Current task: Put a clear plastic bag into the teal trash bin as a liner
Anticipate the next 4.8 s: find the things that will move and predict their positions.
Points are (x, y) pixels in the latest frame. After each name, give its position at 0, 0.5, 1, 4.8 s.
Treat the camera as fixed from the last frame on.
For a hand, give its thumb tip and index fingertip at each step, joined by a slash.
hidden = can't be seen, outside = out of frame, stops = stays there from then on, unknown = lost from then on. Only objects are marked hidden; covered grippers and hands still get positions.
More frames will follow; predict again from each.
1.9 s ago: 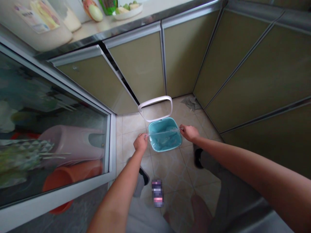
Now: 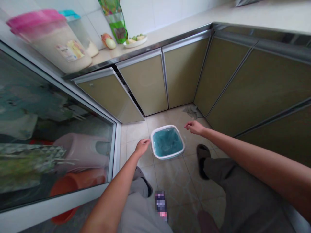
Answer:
left hand: (150, 140)/(150, 140) (158, 158)/(154, 146) (158, 157)/(153, 144) (156, 152)/(152, 142)
right hand: (187, 128)/(183, 128) (183, 146)/(183, 147) (163, 157)/(160, 145) unknown

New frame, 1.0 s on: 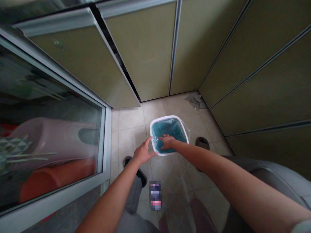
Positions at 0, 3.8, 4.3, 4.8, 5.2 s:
left hand: (158, 153)/(152, 137) (156, 147)/(151, 134) (156, 148)/(151, 134) (158, 149)/(151, 135) (159, 154)/(152, 138)

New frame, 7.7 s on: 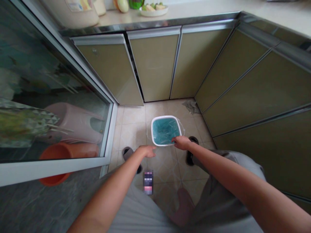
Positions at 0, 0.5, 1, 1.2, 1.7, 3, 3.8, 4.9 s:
clear plastic bag: (166, 131) (166, 131) (166, 131) (166, 131) (166, 131) (170, 133) (201, 208) (169, 164)
white hinged rim of the teal trash bin: (166, 131) (166, 129) (162, 115) (162, 107) stops
right hand: (176, 145)/(172, 142) (176, 141)/(175, 141) (173, 113)/(173, 112) (171, 98)/(171, 96) (175, 102)/(172, 94) (189, 119)/(189, 123) (274, 221)/(266, 232) unknown

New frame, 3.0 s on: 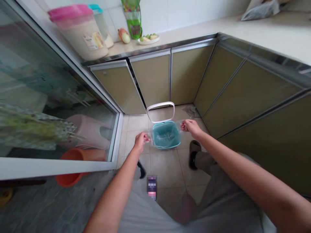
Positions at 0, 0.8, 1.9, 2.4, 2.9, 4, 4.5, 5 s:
clear plastic bag: (166, 135) (185, 192) (169, 165) (169, 162) (168, 157) (166, 158) stops
white hinged rim of the teal trash bin: (161, 113) (161, 113) (161, 113) (161, 113) (161, 113) (165, 132) stops
left hand: (146, 133)/(145, 136) (126, 190)/(127, 194) (149, 151)/(148, 152) (148, 149)/(147, 147) (151, 146)/(147, 139) (149, 148)/(149, 141) (148, 148)/(149, 142) (147, 145)/(148, 139)
right hand: (182, 122)/(182, 125) (240, 194)/(240, 209) unknown

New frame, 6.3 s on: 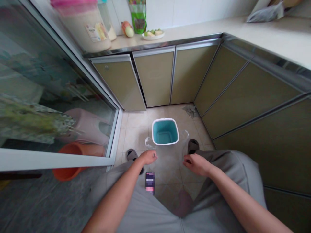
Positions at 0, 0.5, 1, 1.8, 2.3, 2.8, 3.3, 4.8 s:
white hinged rim of the teal trash bin: (165, 131) (165, 131) (165, 131) (165, 132) (165, 131) (162, 121) (161, 111) (163, 111)
left hand: (157, 157)/(156, 158) (54, 160)/(105, 159) (146, 92)/(154, 109) (147, 140)/(145, 139) (149, 140)/(148, 135) stops
right hand: (184, 163)/(188, 167) outside/(281, 137) (193, 94)/(185, 109) (173, 140)/(173, 142) (171, 143)/(170, 140) (170, 122)/(170, 122) (169, 111)/(167, 102) (180, 127)/(185, 133)

